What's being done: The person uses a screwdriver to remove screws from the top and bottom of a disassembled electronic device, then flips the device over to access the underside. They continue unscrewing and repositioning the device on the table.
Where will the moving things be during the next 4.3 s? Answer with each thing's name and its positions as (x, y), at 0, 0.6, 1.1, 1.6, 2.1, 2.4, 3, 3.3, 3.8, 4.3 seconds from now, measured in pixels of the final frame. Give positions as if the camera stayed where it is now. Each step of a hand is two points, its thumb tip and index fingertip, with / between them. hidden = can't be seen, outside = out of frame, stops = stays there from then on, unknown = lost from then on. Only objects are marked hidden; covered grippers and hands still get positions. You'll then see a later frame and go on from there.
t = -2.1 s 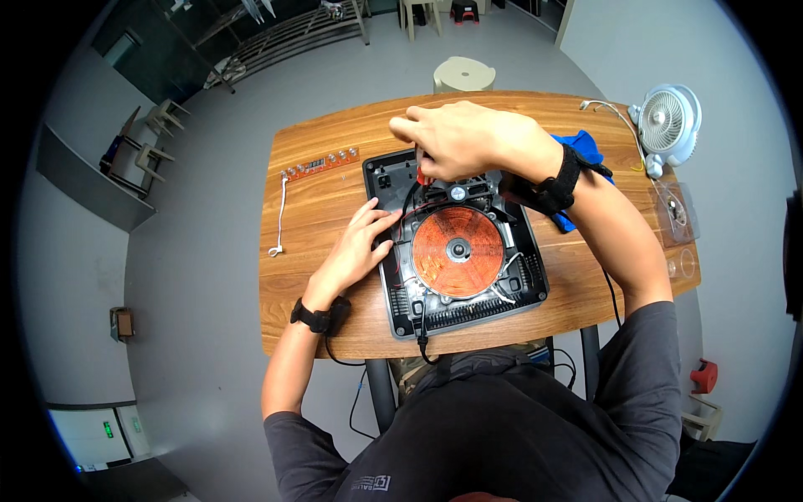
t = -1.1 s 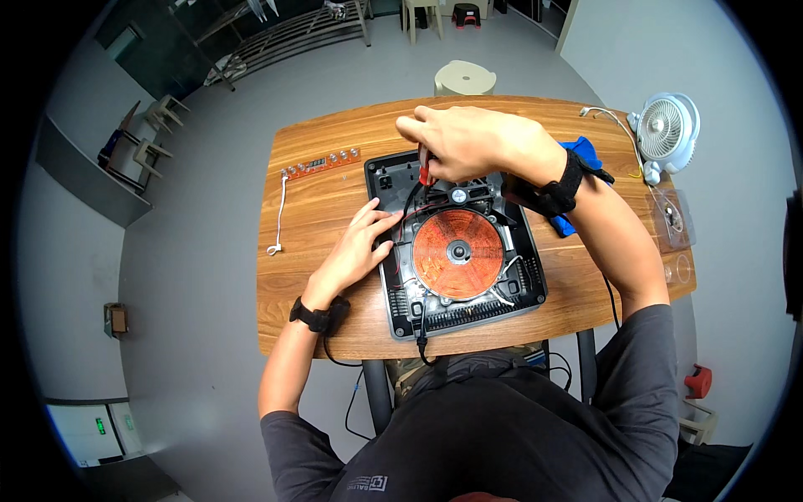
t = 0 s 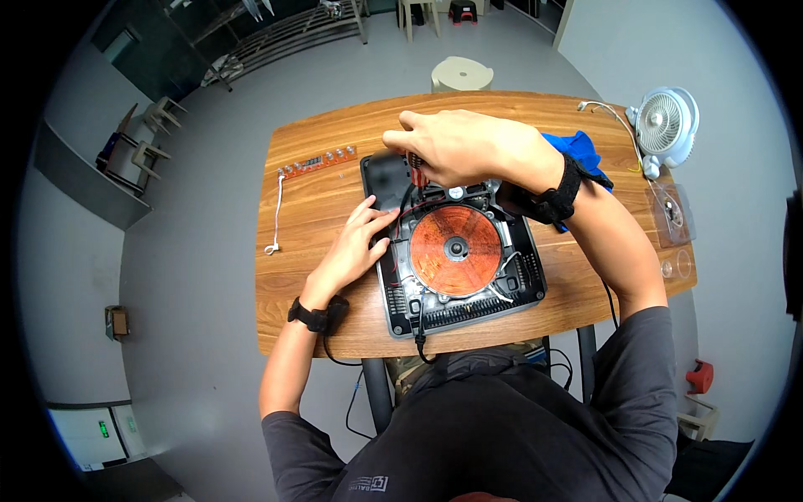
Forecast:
red-handled screwdriver: (418, 176) (423, 177) (423, 177) (423, 182) (416, 174) (438, 142) (414, 205) (443, 243) (557, 235) (546, 247)
left hand: (385, 242)/(397, 212) (385, 242)/(399, 212) (384, 242)/(397, 211) (384, 242)/(397, 212) (384, 241)/(397, 210) (384, 237)/(394, 205) (391, 210)/(390, 196) (422, 233)/(423, 217) (385, 246)/(371, 238) (376, 261)/(365, 269)
right hand: (420, 169)/(402, 144) (421, 171)/(412, 145) (419, 176)/(421, 149) (420, 179)/(435, 157) (411, 166)/(434, 150) (445, 135)/(463, 121) (436, 212)/(441, 191) (459, 271)/(466, 245) (550, 255)/(560, 249) (546, 262)/(555, 259)

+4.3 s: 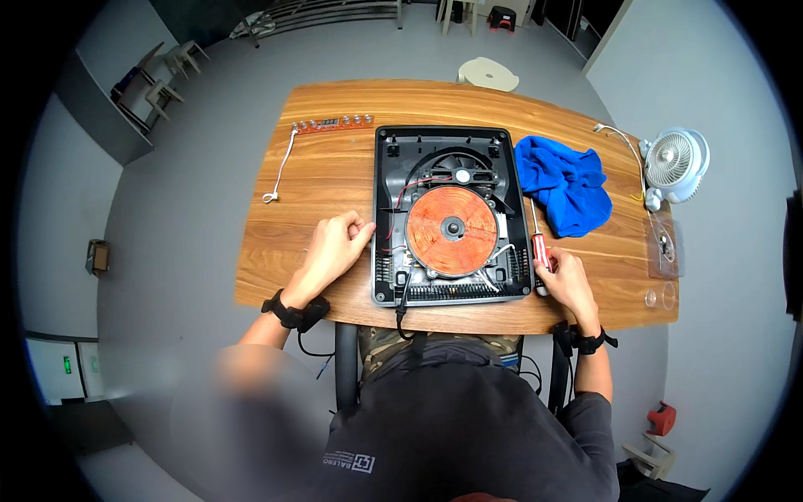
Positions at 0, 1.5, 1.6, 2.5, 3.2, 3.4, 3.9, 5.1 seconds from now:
orange control circuit board with white cable: (334, 123) (334, 123) (334, 123) (334, 123) (334, 123) (348, 126) (342, 134) (441, 125)
left hand: (371, 227)/(359, 233) (381, 242)/(374, 248) (380, 241)/(374, 247) (373, 241)/(364, 242) (321, 140)/(323, 128) (317, 134)/(320, 122) (304, 138)/(305, 131) (390, 126)/(391, 119)
right hand: (536, 262)/(545, 262) (523, 240)/(527, 255) (523, 241)/(527, 255) (516, 237)/(520, 247) (422, 126)/(428, 121) (393, 120)/(395, 112) (382, 133)/(384, 125) (490, 125)/(490, 116)

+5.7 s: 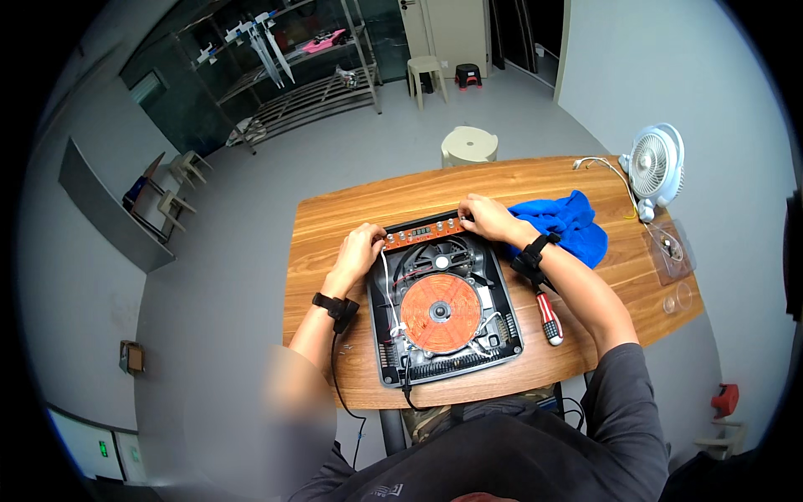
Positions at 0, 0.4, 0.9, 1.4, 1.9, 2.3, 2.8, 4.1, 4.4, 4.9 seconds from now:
left hand: (382, 242)/(381, 234) (384, 253)/(381, 238) (377, 252)/(380, 236) (378, 252)/(377, 231) (377, 254)/(376, 230) (377, 252)/(377, 232) (377, 253)/(376, 234) (378, 254)/(378, 237) (377, 253)/(377, 239) (377, 277)/(378, 259)

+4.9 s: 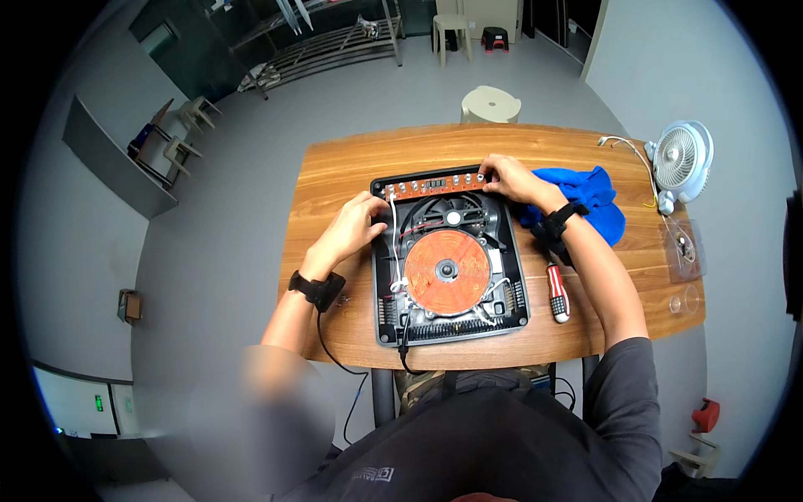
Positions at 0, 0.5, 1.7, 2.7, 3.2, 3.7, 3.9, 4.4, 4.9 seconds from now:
left hand: (383, 227)/(386, 209) (398, 284)/(399, 275) (402, 279)/(399, 273) (400, 281)/(395, 278) (401, 282)/(394, 280) (402, 284)/(395, 283) (402, 283)/(395, 279) stops
right hand: (486, 189)/(483, 175) (487, 186)/(481, 169) (453, 260)/(443, 243) stops

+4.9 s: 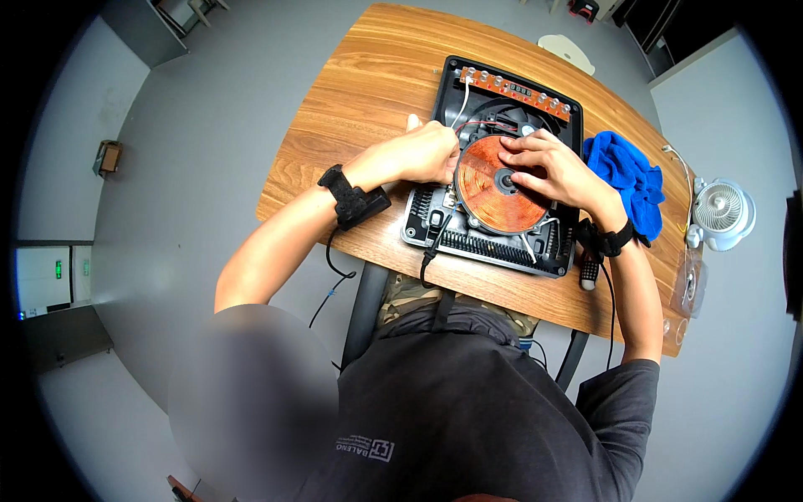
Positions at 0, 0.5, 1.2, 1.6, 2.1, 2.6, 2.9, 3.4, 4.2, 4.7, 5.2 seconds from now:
red-handled screwdriver: (590, 264) (590, 264) (590, 264) (590, 264) (590, 264) (590, 264) (590, 264) (590, 264) (590, 264) (597, 243) (616, 212)
left hand: (445, 172)/(441, 171) (449, 174)/(439, 172) (449, 175)/(446, 168) (449, 173)/(444, 170) (448, 167)/(445, 161) (419, 74)/(418, 69) (422, 72)/(424, 69) (417, 68)/(419, 68) (445, 68)/(447, 61) (531, 132)/(531, 131) (524, 131)/(525, 128)
right hand: (517, 179)/(505, 154) (515, 180)/(505, 155) (519, 181)/(507, 154) (519, 181)/(504, 154) (514, 180)/(502, 156) (510, 183)/(498, 160) (509, 182)/(499, 162) (505, 181)/(496, 163) (585, 171)/(592, 164) (569, 241)/(594, 229) (594, 215)/(606, 202)

